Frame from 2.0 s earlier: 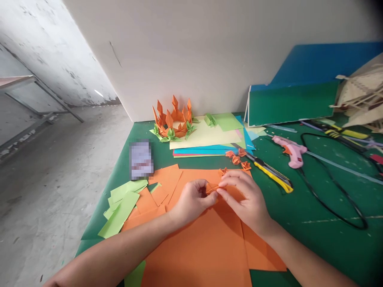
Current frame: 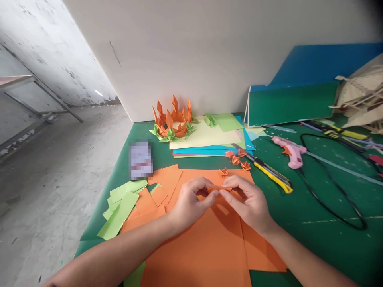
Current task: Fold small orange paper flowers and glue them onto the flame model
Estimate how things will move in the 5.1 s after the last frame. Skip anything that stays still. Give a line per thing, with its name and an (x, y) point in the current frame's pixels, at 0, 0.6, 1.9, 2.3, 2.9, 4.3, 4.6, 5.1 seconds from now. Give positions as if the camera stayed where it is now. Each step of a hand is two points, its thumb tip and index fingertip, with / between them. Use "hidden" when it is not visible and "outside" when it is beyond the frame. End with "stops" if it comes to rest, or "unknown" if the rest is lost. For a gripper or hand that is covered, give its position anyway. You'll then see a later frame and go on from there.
left hand: (216, 191)/(214, 194) (222, 188)/(216, 198) (223, 190)/(226, 194) (219, 187)/(211, 182) (224, 189)/(214, 193) (218, 185)/(215, 180) stops
right hand: (224, 190)/(227, 194) (229, 192)/(221, 193) (221, 187)/(228, 192) (219, 185)/(221, 189) (225, 187)/(222, 178) (223, 186)/(223, 183) (225, 189)/(220, 190) (226, 191)/(216, 189)

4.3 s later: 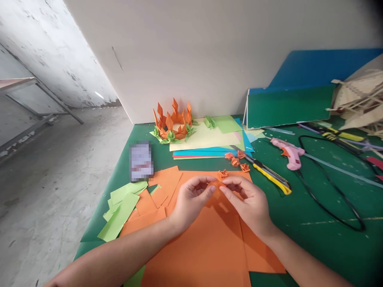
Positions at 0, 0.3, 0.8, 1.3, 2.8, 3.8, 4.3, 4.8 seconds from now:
small folded orange paper: (217, 188) (218, 189) (218, 190) (216, 190) (214, 191) (221, 198) (225, 201) (221, 206)
left hand: (217, 187)/(215, 182) (218, 187)/(214, 183) (218, 186)/(213, 183) (217, 188)/(206, 186) (220, 193)/(204, 185) (220, 191)/(210, 184) (223, 195)/(218, 194) (217, 200)/(219, 203)
right hand: (223, 187)/(223, 185) (225, 190)/(220, 191) (225, 192)/(216, 190) (221, 187)/(219, 190) (220, 187)/(218, 191) (231, 188)/(221, 189) (224, 194)/(222, 192) (222, 201)/(219, 199)

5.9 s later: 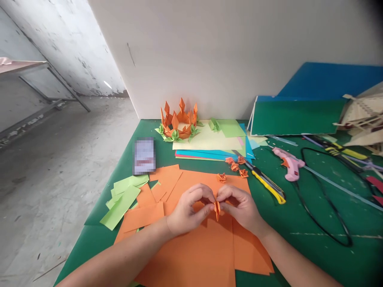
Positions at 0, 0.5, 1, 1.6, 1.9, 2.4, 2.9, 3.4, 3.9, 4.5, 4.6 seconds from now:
small folded orange paper: (217, 209) (219, 213) (220, 218) (217, 210) (217, 212) (216, 203) stops
left hand: (213, 206)/(215, 206) (215, 210)/(215, 212) (217, 213)/(216, 214) (216, 208)/(214, 208) (216, 213)/(213, 209) (215, 204)/(210, 201) (215, 201)/(210, 203) (212, 196)/(208, 200) (214, 198)/(210, 200) (216, 202)/(210, 201) (215, 203)/(208, 202)
right hand: (217, 205)/(218, 203) (220, 209)/(218, 204) (220, 214)/(223, 213) (221, 208)/(225, 208) (220, 210)/(221, 208) (219, 203)/(220, 202) (219, 201)/(220, 201) (218, 201)/(219, 200) (215, 201)/(217, 200) stops

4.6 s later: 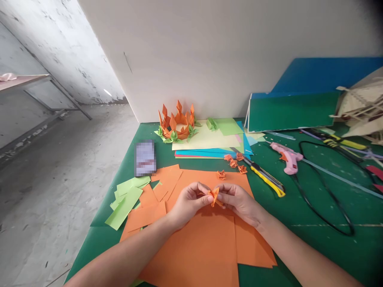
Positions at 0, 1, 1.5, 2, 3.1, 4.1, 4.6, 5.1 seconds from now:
small folded orange paper: (215, 196) (215, 196) (216, 198) (212, 198) (212, 196) (205, 189) stops
left hand: (214, 198)/(208, 197) (214, 198)/(209, 192) (214, 197)/(211, 198) (211, 196)/(211, 195) (212, 195)/(209, 194) (203, 186)/(199, 187) (206, 188)/(202, 188) (203, 190)/(202, 190)

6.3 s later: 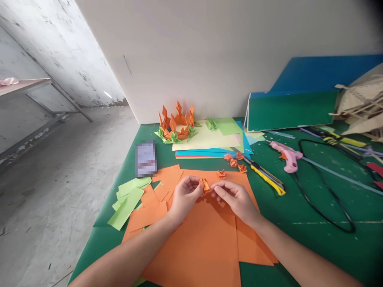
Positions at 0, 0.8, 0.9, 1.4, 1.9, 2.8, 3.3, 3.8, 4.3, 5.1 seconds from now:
left hand: (206, 183)/(200, 183) (208, 184)/(203, 185) (207, 183)/(203, 184) (208, 184)/(202, 184) (209, 184)/(203, 185) (211, 187)/(204, 188) (210, 189)/(203, 191) (209, 186)/(203, 187) (211, 189)/(205, 185) (206, 183)/(203, 183)
right hand: (214, 188)/(211, 192) (213, 192)/(212, 194) (213, 192)/(211, 194) (213, 190)/(214, 196) (214, 194)/(211, 194) (213, 201)/(207, 202) (215, 199)/(208, 202) (213, 190)/(213, 191) (213, 190)/(213, 193) (216, 191)/(214, 192)

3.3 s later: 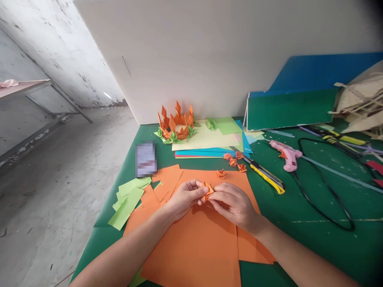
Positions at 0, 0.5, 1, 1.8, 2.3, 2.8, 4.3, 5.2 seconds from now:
left hand: (209, 188)/(203, 190) (209, 185)/(202, 187) (211, 188)/(204, 185) (205, 183)/(203, 182) (205, 186)/(208, 186) (208, 186)/(208, 183) (204, 185)/(205, 192) (211, 192)/(207, 193)
right hand: (214, 199)/(207, 201) (212, 189)/(213, 191) (212, 189)/(213, 192) (216, 190)/(213, 192) (215, 197)/(208, 195) (215, 190)/(213, 192) (216, 196)/(212, 201) (215, 193)/(215, 199)

